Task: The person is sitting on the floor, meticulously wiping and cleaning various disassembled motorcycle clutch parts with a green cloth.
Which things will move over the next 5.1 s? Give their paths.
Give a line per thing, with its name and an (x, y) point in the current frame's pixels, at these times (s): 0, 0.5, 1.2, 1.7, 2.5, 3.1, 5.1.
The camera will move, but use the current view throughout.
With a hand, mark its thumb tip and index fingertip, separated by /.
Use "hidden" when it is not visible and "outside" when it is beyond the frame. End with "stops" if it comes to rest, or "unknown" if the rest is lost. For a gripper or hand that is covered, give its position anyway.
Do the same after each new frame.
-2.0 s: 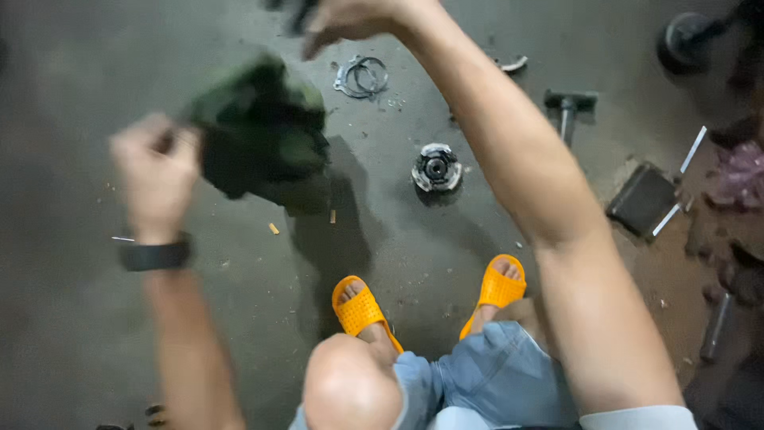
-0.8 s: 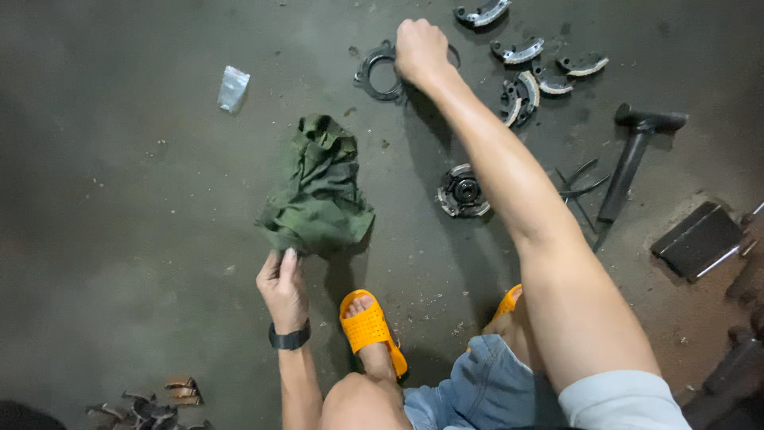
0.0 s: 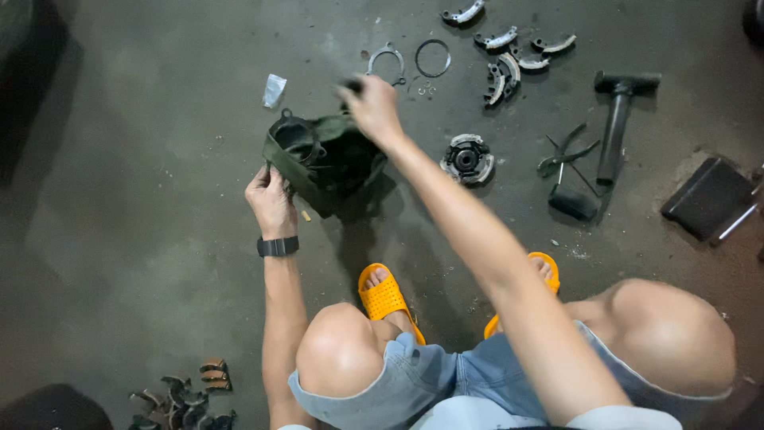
metal ring with three tabs: (295, 139) (322, 141) (352, 144) (326, 177) (338, 151) (329, 173) (353, 154)
left hand: (280, 160)/(281, 149) (295, 193)/(301, 192) (277, 173)/(280, 177) (315, 185)/(321, 183) (311, 177)/(320, 181) (285, 176)/(277, 179) unknown
right hand: (335, 86)/(338, 92) (321, 179)/(324, 173) (360, 143)/(370, 143) (337, 178)/(344, 173) (322, 174)/(327, 152) (340, 179)/(348, 175) (359, 141)/(368, 147)

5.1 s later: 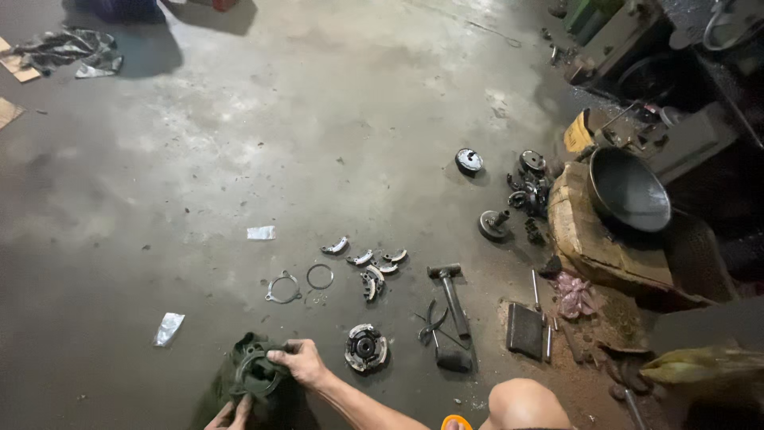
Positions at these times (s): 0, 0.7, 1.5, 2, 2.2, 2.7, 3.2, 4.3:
green cloth: (245, 376) (246, 374) (244, 378) (237, 383) (248, 379) (238, 386) (228, 381) (220, 368)
metal ring with three tabs: (259, 371) (256, 378) (252, 385) (252, 380) (219, 392) (250, 388) (231, 396) (251, 370)
right hand: (266, 356)/(274, 359) (254, 373)/(268, 370) (284, 332)/(283, 348) (266, 364)/(271, 372) (282, 346)/(280, 358) (250, 377)/(261, 377) (240, 382)/(240, 385) (261, 359)/(265, 356)

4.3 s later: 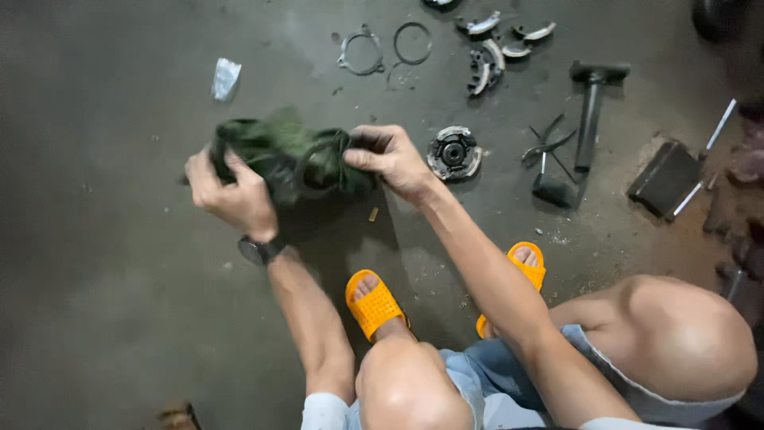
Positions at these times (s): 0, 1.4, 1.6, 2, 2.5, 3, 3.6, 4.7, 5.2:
green cloth: (286, 155) (301, 176) (301, 177) (312, 173) (306, 177) (310, 181) (313, 184) stops
metal ring with three tabs: (325, 165) hidden hidden (330, 186) (328, 194) (326, 193) (322, 197) (329, 189) (313, 196)
left hand: (223, 166)/(220, 162) (327, 200)/(326, 203) (333, 199)/(333, 201) (326, 199)/(330, 201) (318, 213)/(321, 211) (331, 216)/(332, 224) (320, 212)/(321, 212) (346, 208)/(341, 205) (327, 214)/(326, 210)
right hand: (337, 155)/(342, 151) (329, 171)/(349, 168) (330, 169)/(351, 171) (351, 140)/(349, 155) (333, 178)/(341, 178) (335, 177)/(343, 173) (323, 180)/(336, 187) (334, 163)/(348, 186) (328, 182)/(336, 187)

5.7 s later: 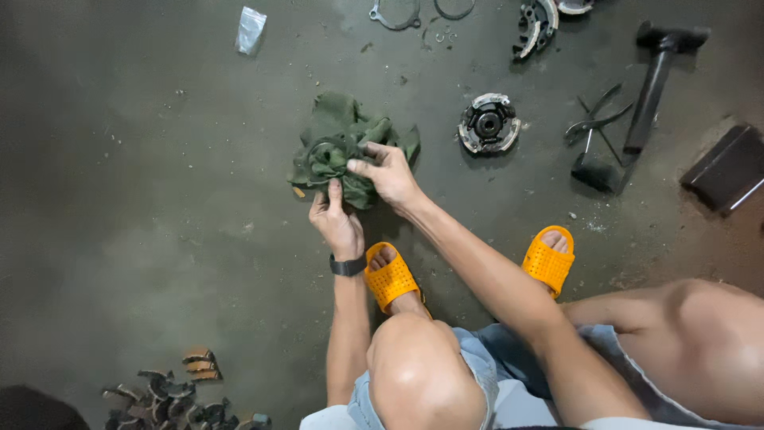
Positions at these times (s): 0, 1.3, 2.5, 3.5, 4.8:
metal ring with three tabs: (330, 161) (353, 166) hidden (422, 79) (422, 79)
left hand: (334, 177)/(340, 182) (346, 181)/(344, 192) (332, 131)/(331, 140) (328, 164)/(318, 190) (337, 184)/(332, 166)
right hand: (345, 162)/(347, 153) (352, 142)/(375, 145) (366, 107)/(363, 108) (465, 4)/(469, 1) outside

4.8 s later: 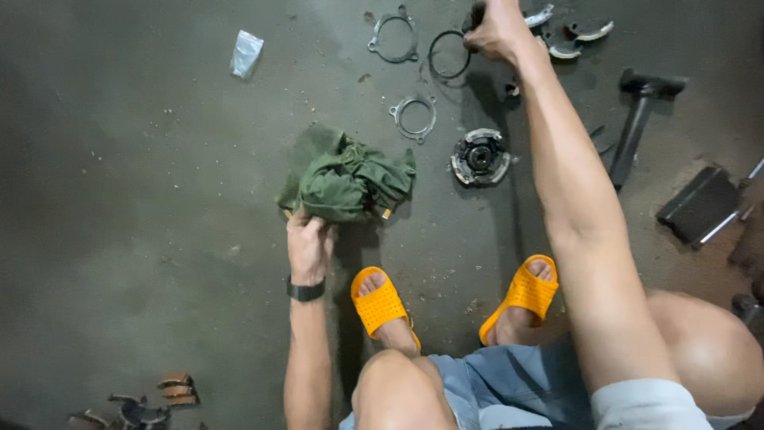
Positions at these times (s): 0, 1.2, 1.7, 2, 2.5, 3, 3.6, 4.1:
green cloth: (346, 177) (328, 180) (333, 181) (334, 177) (343, 178) (339, 179) (326, 180) (350, 179)
thin plain metal ring: (449, 55) (349, 176) (341, 176) (344, 172) (332, 183) (316, 175) (297, 166) (414, 126)
left hand: (328, 218)/(324, 201) (321, 190)/(332, 189) (309, 203)/(314, 191) (307, 192)/(316, 184) (296, 204)/(306, 193) (316, 204)/(327, 202) (287, 186)/(288, 183) (317, 189)/(322, 183)
right hand: (474, 39)/(477, 11) (344, 188)/(359, 184) (352, 171)/(359, 168) (338, 169)/(342, 166) (338, 177)/(340, 169) (343, 178)/(348, 178) (344, 194)/(369, 158) (419, 99)/(430, 92)

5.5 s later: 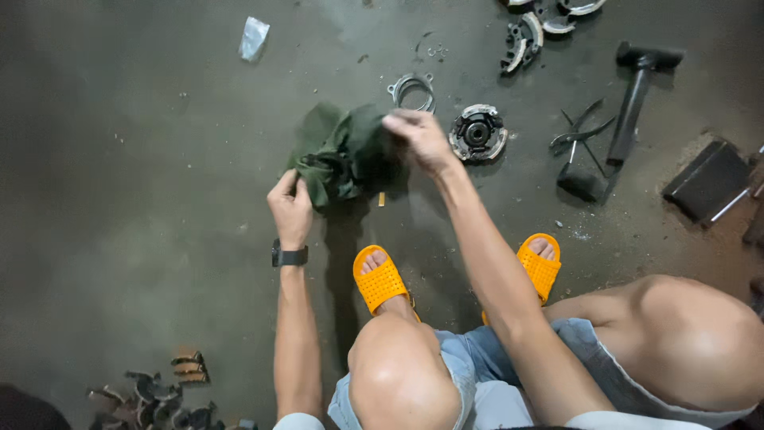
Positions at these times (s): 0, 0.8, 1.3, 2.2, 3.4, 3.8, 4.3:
green cloth: (344, 153) (331, 155) stops
metal ring with three tabs: hidden (345, 165) (343, 155) (344, 153) (343, 165) (318, 146) (332, 148)
left hand: (301, 180)/(305, 171) (302, 183)/(303, 177) (321, 191)/(323, 183) (324, 170)/(325, 180) (319, 177)/(318, 186) (310, 167)/(313, 165) (315, 179)/(324, 186)
right hand: (382, 118)/(386, 114) (339, 161)/(353, 157) (350, 144)/(359, 151) (342, 154)/(358, 153) (331, 152)/(349, 155) (331, 143)/(339, 151) (347, 155)/(355, 155)

